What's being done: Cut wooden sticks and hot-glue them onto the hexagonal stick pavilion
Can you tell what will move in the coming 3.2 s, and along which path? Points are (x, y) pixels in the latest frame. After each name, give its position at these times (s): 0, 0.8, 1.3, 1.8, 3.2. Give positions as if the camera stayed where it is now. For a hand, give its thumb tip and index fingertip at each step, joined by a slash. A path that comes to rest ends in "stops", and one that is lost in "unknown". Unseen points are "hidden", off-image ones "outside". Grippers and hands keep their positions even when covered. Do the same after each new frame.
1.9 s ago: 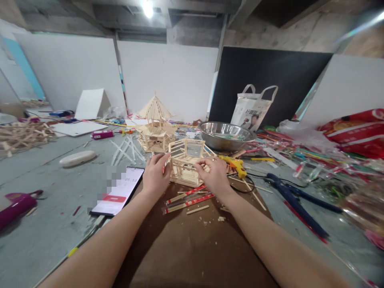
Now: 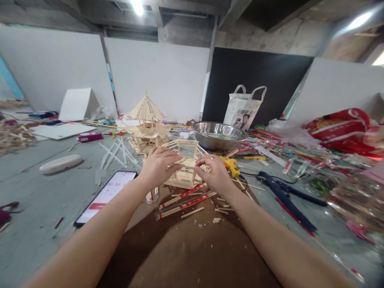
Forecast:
thin wooden stick: (188, 166) (209, 185) (207, 194) (206, 190) (210, 193)
dark blue cutting pliers: (282, 191) (282, 191) (286, 195) (293, 194) (261, 177)
left hand: (182, 166)/(183, 159) (207, 189)/(204, 194) (206, 200)/(201, 209) (206, 194)/(199, 207) (214, 197)/(213, 205)
right hand: (196, 167)/(196, 168) (219, 183)/(217, 183) (272, 191)/(281, 192) (283, 186)/(289, 191) (242, 191)/(236, 183)

